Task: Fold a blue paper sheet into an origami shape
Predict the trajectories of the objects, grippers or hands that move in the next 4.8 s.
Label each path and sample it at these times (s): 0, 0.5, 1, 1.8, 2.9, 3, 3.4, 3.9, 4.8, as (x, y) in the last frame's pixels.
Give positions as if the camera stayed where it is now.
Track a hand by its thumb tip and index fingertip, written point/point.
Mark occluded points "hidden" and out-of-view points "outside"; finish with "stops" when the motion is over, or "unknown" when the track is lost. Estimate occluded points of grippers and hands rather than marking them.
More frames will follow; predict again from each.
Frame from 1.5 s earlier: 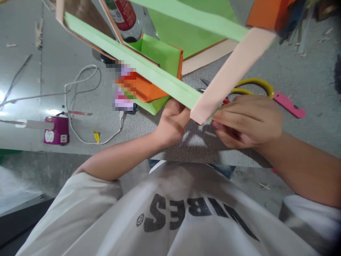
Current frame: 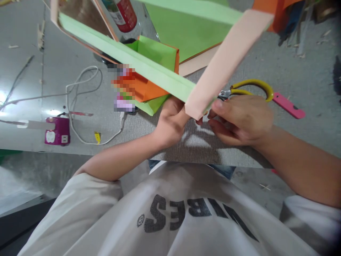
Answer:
orange and green paper waterwheel model with stand: (147, 73) (145, 72) (153, 74) stops
left hand: (209, 96)/(189, 112) (210, 97)/(188, 110) (212, 101)/(192, 114) (217, 102)/(194, 116) (218, 97)/(194, 114) (217, 97)/(195, 114) (216, 103)/(196, 119) (215, 100)/(194, 114) (216, 103)/(194, 114)

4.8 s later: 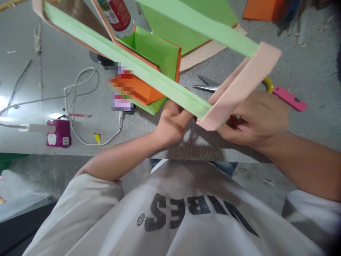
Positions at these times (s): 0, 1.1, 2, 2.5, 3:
orange and green paper waterwheel model with stand: (149, 71) (143, 69) (145, 72) (146, 73) (156, 75)
left hand: (212, 98)/(191, 111) (210, 95)/(190, 110) (209, 88)/(194, 108) (213, 91)/(193, 109) (216, 98)/(193, 113)
right hand: (202, 114)/(204, 114) (207, 118)/(195, 114) (205, 116)/(203, 119) unknown

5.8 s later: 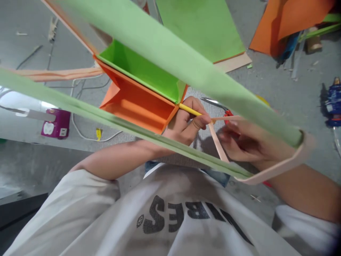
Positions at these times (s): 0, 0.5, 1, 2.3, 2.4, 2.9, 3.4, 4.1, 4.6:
orange and green paper waterwheel model with stand: hidden hidden (152, 86) (168, 84) (168, 85) (166, 81) (156, 81) (170, 91) (174, 93)

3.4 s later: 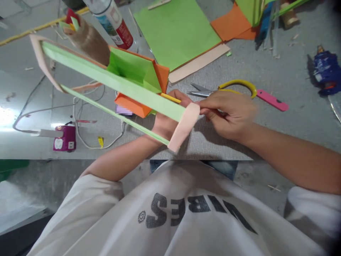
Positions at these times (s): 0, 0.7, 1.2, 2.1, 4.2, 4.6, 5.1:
orange and green paper waterwheel model with stand: (136, 84) (151, 91) (156, 92) (160, 91) (140, 87) (140, 87) (162, 44)
right hand: (197, 112)/(190, 111) (195, 119)/(196, 116) (190, 131)/(193, 117) (191, 126)/(196, 122) (199, 108)/(200, 111) (191, 111)/(196, 116) (231, 78)/(231, 83)

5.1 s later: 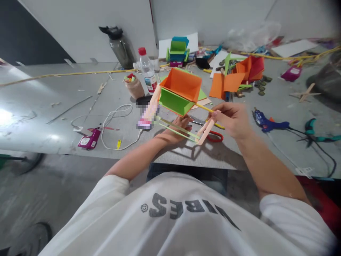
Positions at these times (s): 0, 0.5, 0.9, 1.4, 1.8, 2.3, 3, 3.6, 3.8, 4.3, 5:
orange and green paper waterwheel model with stand: (178, 96) (180, 130) (176, 133) (183, 138) (186, 124) (188, 123) (185, 138) (186, 134) stops
left hand: (188, 127)/(192, 122) (154, 142)/(153, 135) (160, 129)/(161, 121) (168, 133)/(165, 128) (160, 139)/(154, 131) (161, 141)/(159, 139) (160, 147)/(161, 147) (160, 147)/(160, 148) (160, 147)/(161, 148) (160, 147)/(161, 148) (157, 139)/(160, 135)
right hand: (206, 112)/(209, 115) (209, 138)/(212, 140) (209, 141)/(210, 137) (208, 144)/(206, 139) (205, 152)/(207, 151) (201, 150)/(205, 154) (202, 157)/(200, 158) (201, 156)/(200, 157) (202, 156)/(199, 156) (203, 142)/(204, 143) (203, 143)/(203, 146)

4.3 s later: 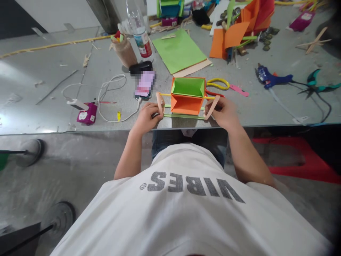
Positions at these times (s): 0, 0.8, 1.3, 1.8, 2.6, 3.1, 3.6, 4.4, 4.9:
left hand: (162, 117)/(162, 117) (158, 109)/(160, 105) (161, 109)/(162, 109) (160, 108)/(163, 108) (160, 109)/(162, 109) (154, 106)/(157, 102) (150, 98)/(154, 98) (148, 99)/(153, 101) (146, 99)/(153, 100)

